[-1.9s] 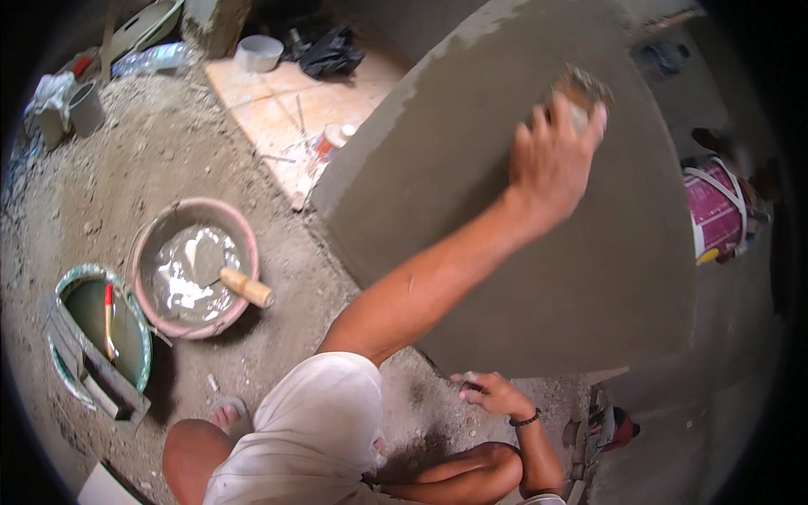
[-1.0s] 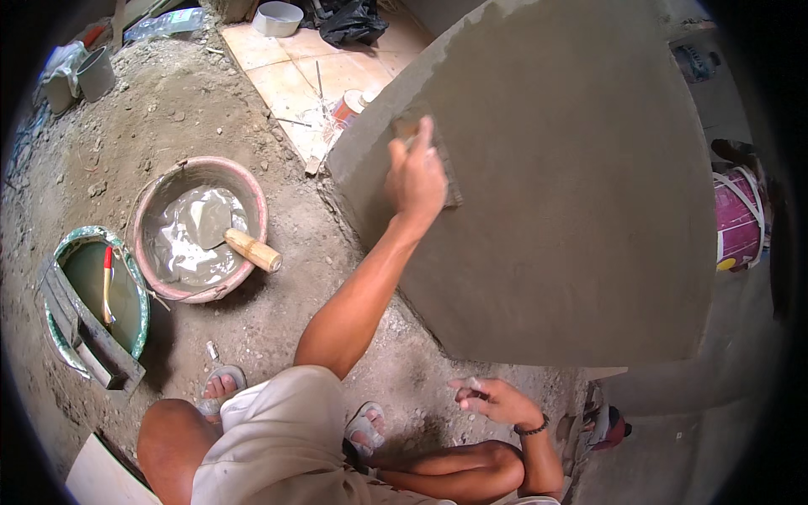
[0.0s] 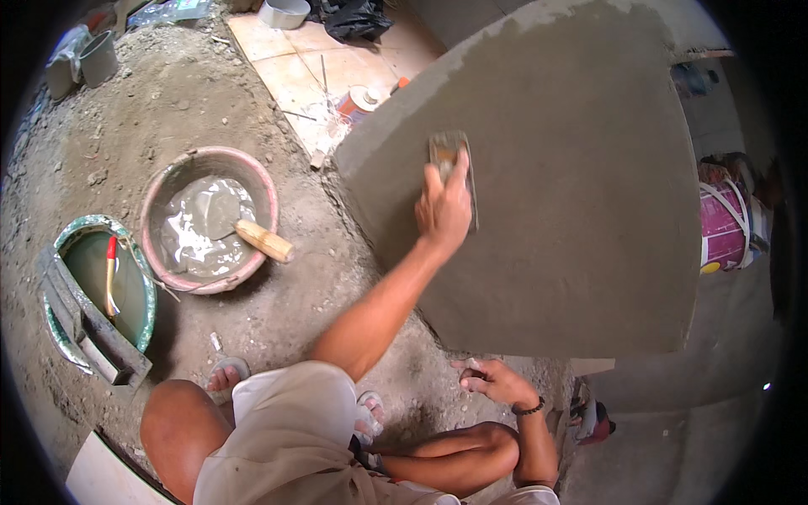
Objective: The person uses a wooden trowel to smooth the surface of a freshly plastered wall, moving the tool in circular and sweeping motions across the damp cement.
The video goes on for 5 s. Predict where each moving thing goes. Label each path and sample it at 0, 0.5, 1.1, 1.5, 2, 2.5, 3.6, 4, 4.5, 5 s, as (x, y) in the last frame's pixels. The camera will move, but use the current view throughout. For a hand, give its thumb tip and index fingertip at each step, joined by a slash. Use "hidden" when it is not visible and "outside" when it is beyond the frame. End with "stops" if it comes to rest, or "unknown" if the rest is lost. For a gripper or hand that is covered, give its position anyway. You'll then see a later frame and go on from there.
wooden plastering trowel: (453, 178) (490, 178) (478, 194) (515, 160) (584, 111) (400, 267) (458, 248) (469, 222) (492, 240) (482, 254)
left hand: (459, 191)/(461, 159) (492, 193)/(501, 162) (483, 197)/(492, 163) (517, 181)/(532, 145) (577, 141)/(599, 112) (402, 269)/(411, 244) (456, 261)/(474, 240) (472, 239)/(477, 207) (491, 257)/(496, 221) (488, 266)/(487, 231)
right hand: (465, 377)/(458, 359) (470, 371)/(464, 355) (462, 370)/(455, 353) (459, 370)/(452, 354) (462, 371)/(455, 355) (465, 378)/(456, 359) (467, 380)/(459, 362) (473, 397)/(466, 379) (483, 410)/(475, 390) (491, 412)/(485, 392)

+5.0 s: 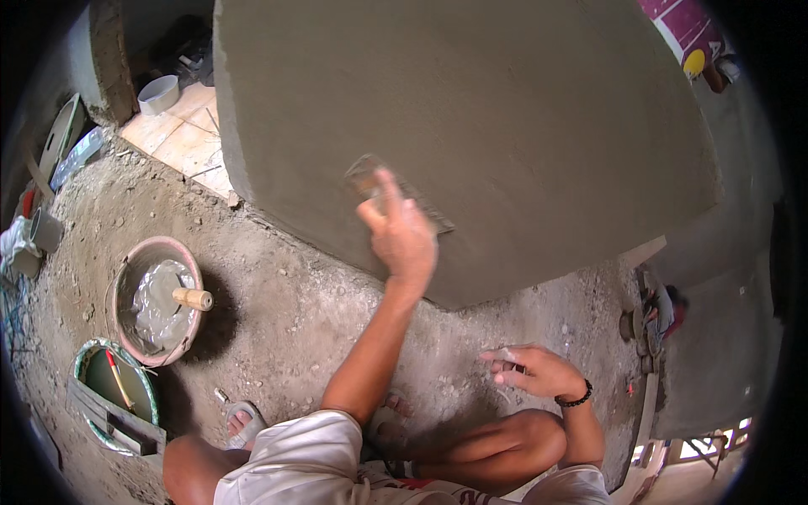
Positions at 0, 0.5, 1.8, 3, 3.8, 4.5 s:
wooden plastering trowel: (395, 199) (430, 306) (500, 336) (564, 273) (539, 228) (498, 230)
left hand: (414, 209)/(382, 173) (436, 319)/(416, 289) (446, 322)/(437, 272) (362, 275)/(355, 253) (370, 286)/(367, 266) (374, 294)/(368, 274)
right hand: (496, 379)/(482, 356) (524, 356)/(516, 329) (506, 360)/(499, 319) (536, 271)/(572, 268) (515, 234)/(557, 223) (481, 247)/(521, 231)

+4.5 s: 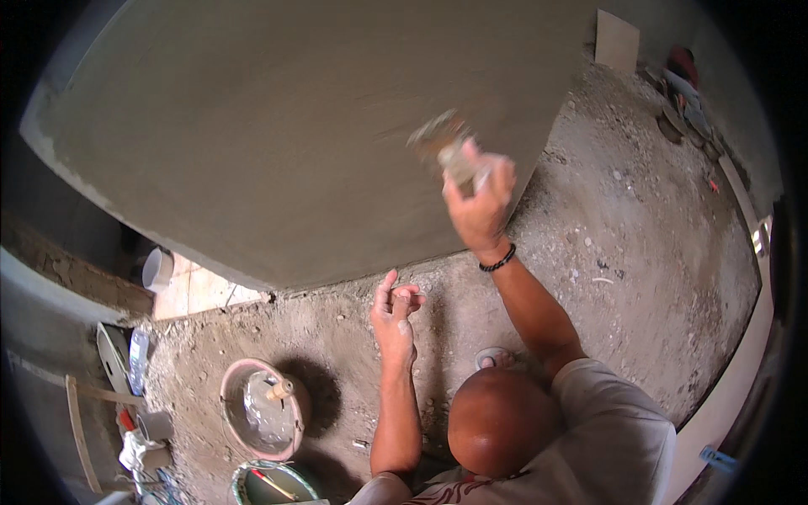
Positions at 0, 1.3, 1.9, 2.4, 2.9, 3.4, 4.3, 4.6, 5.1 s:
wooden plastering trowel: (454, 154) (427, 151) (531, 92) (464, 205) (468, 210) (463, 214) (381, 260) (426, 315) (415, 310)
left hand: (404, 287)/(393, 273) (420, 332)/(457, 294) (423, 341)/(456, 302) (408, 333)/(430, 299) (398, 346)/(420, 312) (404, 350)/(420, 323) (405, 369)/(419, 352) (388, 400)/(396, 386) (312, 438)/(308, 412)
right hand: (456, 178)/(471, 138) (444, 171)/(445, 129) (526, 118)/(543, 81) (469, 213)/(474, 185) (471, 215)/(486, 193) (460, 222)/(468, 200) (393, 276)/(382, 253) (422, 315)/(413, 294) (408, 317)/(394, 329)

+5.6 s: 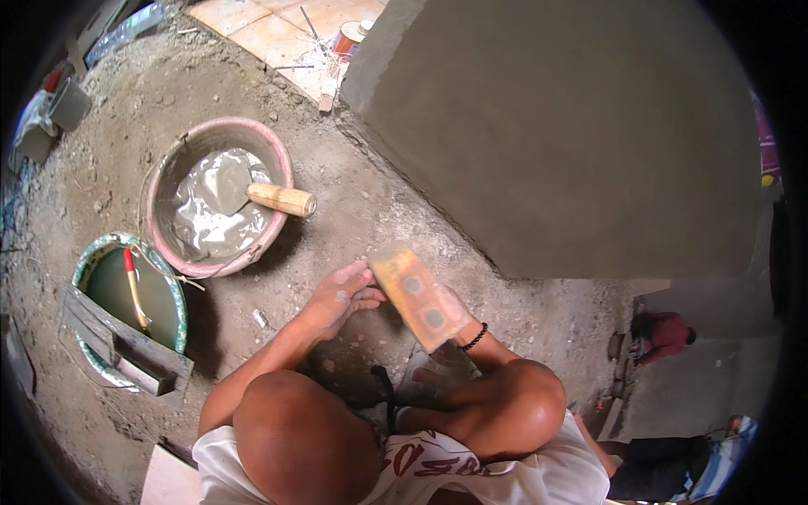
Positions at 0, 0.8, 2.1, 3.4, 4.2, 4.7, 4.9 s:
wooden plastering trowel: (418, 297) (380, 290) (442, 297) (437, 166) (442, 198) (511, 210) (477, 176)
left hand: (368, 270)/(377, 266) (348, 278)/(353, 281) (404, 313)/(415, 291) (436, 156)/(414, 135) (440, 185)/(423, 173) (504, 205)/(498, 185) (481, 173)/(468, 152)
right hand: (429, 285)/(409, 280) (398, 283)/(377, 282) (460, 289)/(432, 289) (470, 343)/(456, 342) (499, 339)/(490, 332) (494, 334)/(483, 327) (496, 340)/(486, 335)

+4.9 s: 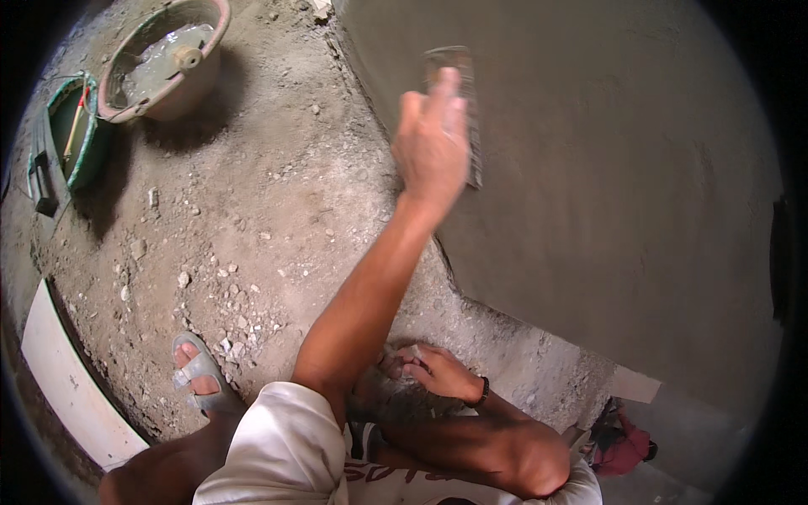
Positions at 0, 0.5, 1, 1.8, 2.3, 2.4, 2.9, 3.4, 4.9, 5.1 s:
wooden plastering trowel: (452, 116) (456, 154) (430, 149) (466, 131) (526, 62) (465, 64) (488, 67) (489, 74) (419, 142) (480, 155)
left hand: (460, 114)/(448, 80) (448, 135)/(434, 101) (431, 131)/(416, 104) (485, 131)/(475, 86) (535, 84)/(550, 40) (480, 62)/(477, 19) (500, 54)/(491, 5) (495, 42)/(478, 3) (413, 125)/(396, 101) (470, 153)/(454, 117)
right hand: (408, 369)/(401, 356) (398, 367)/(387, 354) (404, 355)/(398, 343) (418, 350)/(410, 338) (414, 352)/(408, 340) (415, 353)/(410, 342) (409, 358)/(406, 347) (408, 360)/(402, 347) (404, 357)/(398, 344) (406, 353)/(400, 341)

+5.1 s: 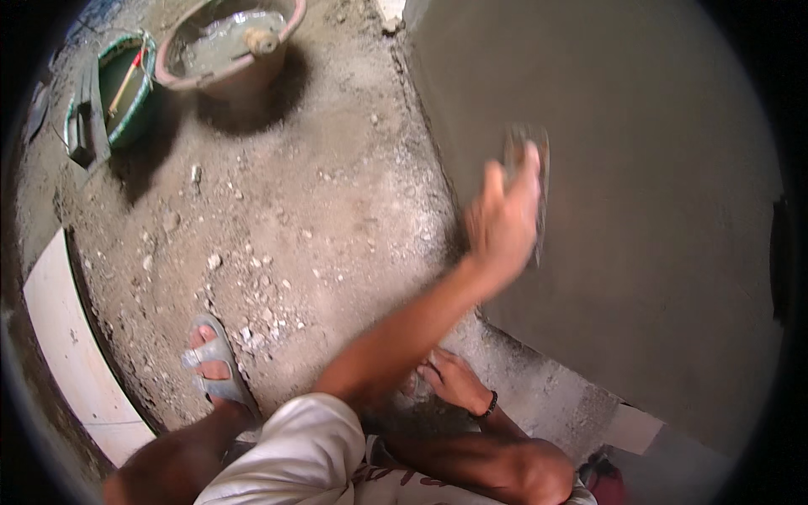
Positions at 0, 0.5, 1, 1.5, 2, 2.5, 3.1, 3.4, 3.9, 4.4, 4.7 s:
wooden plastering trowel: (525, 189) (468, 180) (454, 168) (485, 200) (481, 205) (484, 183) (451, 113) (463, 163) (451, 130) (468, 155) (454, 128)
left hand: (516, 187)/(506, 150) (470, 170)/(457, 147) (460, 155)/(449, 138) (479, 175)/(466, 154) (471, 180)/(458, 163) (475, 162)/(464, 139) (445, 102)/(434, 90) (452, 142)/(441, 130) (446, 119)/(433, 103) (460, 136)/(447, 115) (434, 109)/(422, 97)
right hand: (423, 370)/(419, 358) (423, 375)/(420, 363) (421, 376)/(418, 363) (417, 369)/(414, 357) (407, 365)/(403, 352) (407, 367)/(398, 355) (412, 363)/(407, 349) (399, 362)/(393, 349) (422, 374)/(418, 362) (424, 376)/(421, 363) (429, 368)/(425, 356)

